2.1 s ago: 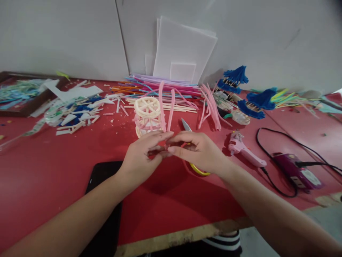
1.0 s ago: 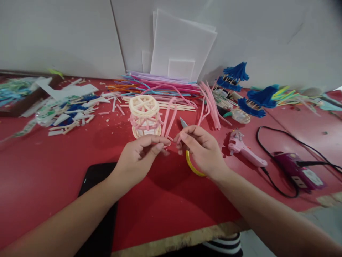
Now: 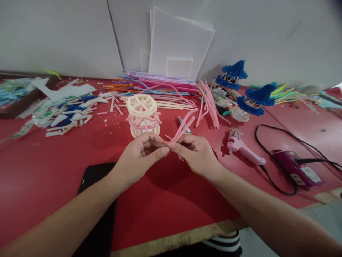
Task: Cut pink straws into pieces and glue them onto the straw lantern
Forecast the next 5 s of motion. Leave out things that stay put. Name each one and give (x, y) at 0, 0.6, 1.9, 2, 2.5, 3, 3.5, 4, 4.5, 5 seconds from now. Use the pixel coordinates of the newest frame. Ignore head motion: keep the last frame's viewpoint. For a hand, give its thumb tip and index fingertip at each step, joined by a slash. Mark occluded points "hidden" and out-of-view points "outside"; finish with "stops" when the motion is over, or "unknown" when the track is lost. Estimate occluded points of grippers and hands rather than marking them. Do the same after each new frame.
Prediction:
bunch of long pink straws: (182, 128) (153, 122) (154, 125) (155, 125) (162, 127) (162, 128) (151, 121) (151, 128) (148, 123) (124, 111)
left hand: (171, 149)/(164, 145) (166, 147)/(161, 140) (168, 148)/(159, 144) (168, 149)/(159, 144) (170, 154)/(162, 147) (172, 155)/(163, 146) (167, 147)/(157, 142) (170, 151)/(163, 145) (165, 145)/(159, 142) (151, 131)/(141, 131)
right hand: (167, 144)/(173, 153) (162, 162)/(162, 143) (173, 151)/(172, 147) (173, 151)/(172, 148) (171, 152)/(169, 150) (169, 152)/(169, 147) (169, 149)/(166, 160) (169, 152)/(174, 161) (165, 157)/(163, 159) (181, 142)/(171, 135)

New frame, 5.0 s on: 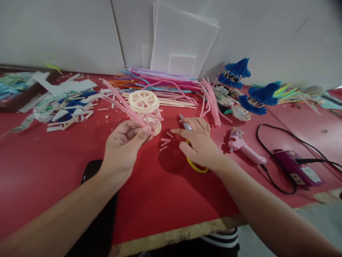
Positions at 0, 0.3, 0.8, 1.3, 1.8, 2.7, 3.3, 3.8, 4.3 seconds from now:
bunch of long pink straws: (125, 106) (128, 108) (129, 109) (130, 109) (138, 114) (159, 112) (152, 116) (158, 119) (172, 129)
scissors with yellow and red handles: (192, 139) (192, 139) (192, 139) (192, 139) (192, 139) (192, 139) (191, 136) (196, 137) (225, 165)
small cluster of short pink straw pieces: (166, 141) (165, 142) (164, 142) (165, 139) (166, 135) stops
left hand: (153, 127)/(142, 127) (152, 128)/(145, 128) (153, 129)/(145, 129) (153, 129)/(144, 128) (158, 134)/(151, 134) (163, 145)/(157, 146) (162, 143)/(158, 141) (164, 147)/(164, 132) (171, 157)/(173, 142)
right hand: (182, 140)/(172, 132) (179, 145)/(167, 136) (178, 147)/(166, 141) (178, 147)/(165, 140) (176, 145)/(167, 141) (163, 147)/(163, 149) (189, 155)/(188, 152) (212, 154)/(210, 149) (222, 179)/(234, 177)

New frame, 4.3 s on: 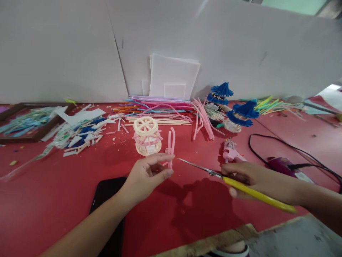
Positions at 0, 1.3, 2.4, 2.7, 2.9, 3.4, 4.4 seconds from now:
cream and pink straw lantern: (148, 136) (148, 136) (148, 136) (148, 136) (148, 136) (125, 130) (131, 135)
bunch of long pink straws: (171, 148) (180, 154) (166, 139) (174, 142) (172, 129) (172, 122) (172, 122)
scissors with yellow and red handles: (222, 176) (214, 186) (185, 142) stops
pink hot glue gun: (233, 153) (233, 153) (233, 153) (233, 153) (233, 153) (232, 149) (244, 116)
left hand: (173, 171)/(174, 158) (179, 184)/(182, 169) (165, 165)/(169, 151) (166, 167)/(174, 162) (161, 162)/(170, 153) (149, 153)/(143, 148) (138, 148)/(122, 137)
right hand: (221, 190)/(233, 187) (215, 207)/(231, 196) (189, 150)/(192, 148) (169, 145)/(172, 152) (168, 126)/(170, 134) (233, 151)/(229, 146) (228, 142)/(221, 136)

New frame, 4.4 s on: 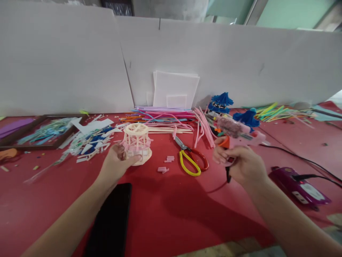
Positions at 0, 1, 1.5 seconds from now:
cream and pink straw lantern: (137, 143) (154, 152) (153, 149)
pink hot glue gun: (234, 130) (204, 141) hidden
left hand: (142, 156)/(129, 145) (165, 168)/(153, 144) (165, 166)/(152, 149)
right hand: (225, 152)/(218, 146) (201, 169)/(200, 164) unknown

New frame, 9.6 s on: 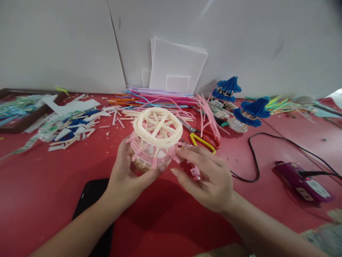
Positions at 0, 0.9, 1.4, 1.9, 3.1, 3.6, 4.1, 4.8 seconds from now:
cream and pink straw lantern: (156, 139) (159, 141) (159, 142) (155, 142) (138, 137) (144, 136) (146, 137) (147, 136)
pink hot glue gun: (195, 171) (195, 171) (195, 171) (195, 171) (194, 161) (225, 181) (210, 173) (212, 175)
left hand: (163, 165)/(145, 138) (167, 167)/(150, 140) (166, 168)/(149, 141) (158, 167)/(157, 142) (161, 156)/(154, 147) (163, 159)/(144, 131) (167, 157)/(144, 135) (163, 157)/(142, 137)
right hand: (178, 168)/(173, 153) (182, 167)/(170, 160) (182, 167)/(168, 160) (179, 160)/(178, 155) (208, 166)/(195, 154) (201, 178)/(196, 168) (205, 173)/(201, 170) (205, 173)/(203, 173)

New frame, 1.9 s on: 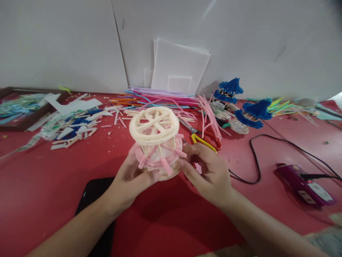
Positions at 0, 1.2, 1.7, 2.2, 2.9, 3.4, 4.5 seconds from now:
cream and pink straw lantern: (158, 142) (141, 136) (146, 136) (149, 137) (150, 136) (149, 136) (145, 135)
pink hot glue gun: (197, 167) (195, 162) (228, 183) (213, 174) (215, 176) stops
left hand: (161, 166)/(159, 142) (163, 156)/(156, 147) (165, 159)/(146, 131) (169, 157)/(147, 134) (165, 157)/(144, 137) (164, 159)/(143, 139) (162, 158)/(140, 135)
right hand: (182, 160)/(181, 155) (209, 167)/(196, 155) (203, 179)/(198, 168) (207, 174)/(203, 171) (207, 174)/(205, 174) (209, 173)/(209, 174) (209, 173)/(209, 173)

